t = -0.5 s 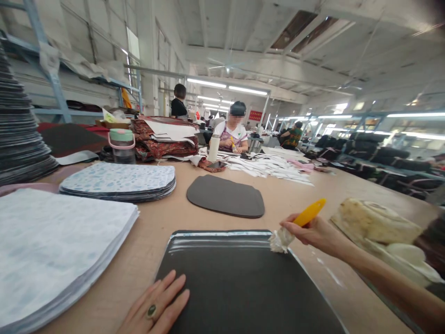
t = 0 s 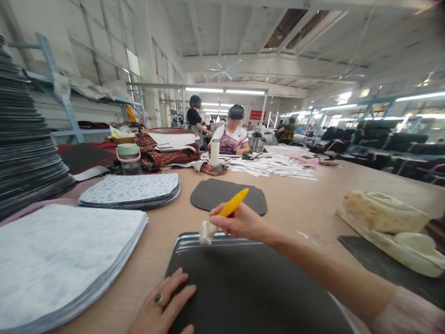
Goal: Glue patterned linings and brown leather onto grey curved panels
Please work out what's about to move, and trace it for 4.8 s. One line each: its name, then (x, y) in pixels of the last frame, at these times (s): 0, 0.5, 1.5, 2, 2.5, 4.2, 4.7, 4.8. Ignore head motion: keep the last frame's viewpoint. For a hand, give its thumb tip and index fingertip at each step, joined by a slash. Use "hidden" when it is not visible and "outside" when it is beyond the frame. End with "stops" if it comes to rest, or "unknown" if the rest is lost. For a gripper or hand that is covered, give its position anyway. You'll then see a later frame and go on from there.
yellow-handled glue brush: (225, 212) (237, 245) outside outside (203, 279) (98, 263) (86, 262) (122, 257)
white lining sheet with blue pattern: (59, 252) (59, 252) (59, 252) (59, 252) (45, 257) hidden outside outside
left hand: (182, 317)/(194, 285) (187, 321)/(197, 294) outside/(183, 322) outside/(185, 317) (83, 289)/(93, 286) unknown

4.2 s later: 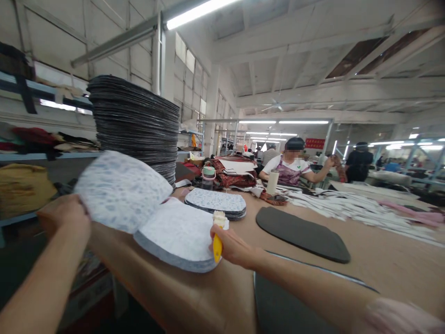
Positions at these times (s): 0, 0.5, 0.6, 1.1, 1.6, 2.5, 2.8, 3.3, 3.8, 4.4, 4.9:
yellow-handled glue brush: (218, 239) (234, 232) (263, 232) outside outside outside outside outside outside outside outside
white lining sheet with blue pattern: hidden (154, 186) (192, 221) (393, 210) (385, 191) (359, 305) (362, 324) outside outside outside outside
dark grey curved panel: (316, 306) (316, 306) (316, 306) (316, 306) (316, 306) (316, 306) (316, 306) (316, 306) (316, 306) (313, 261) (311, 272)
right hand: (213, 248)/(211, 242) (219, 243)/(225, 237) (244, 240)/(250, 240) outside/(420, 289) (442, 262)/(431, 277) outside outside outside outside outside outside

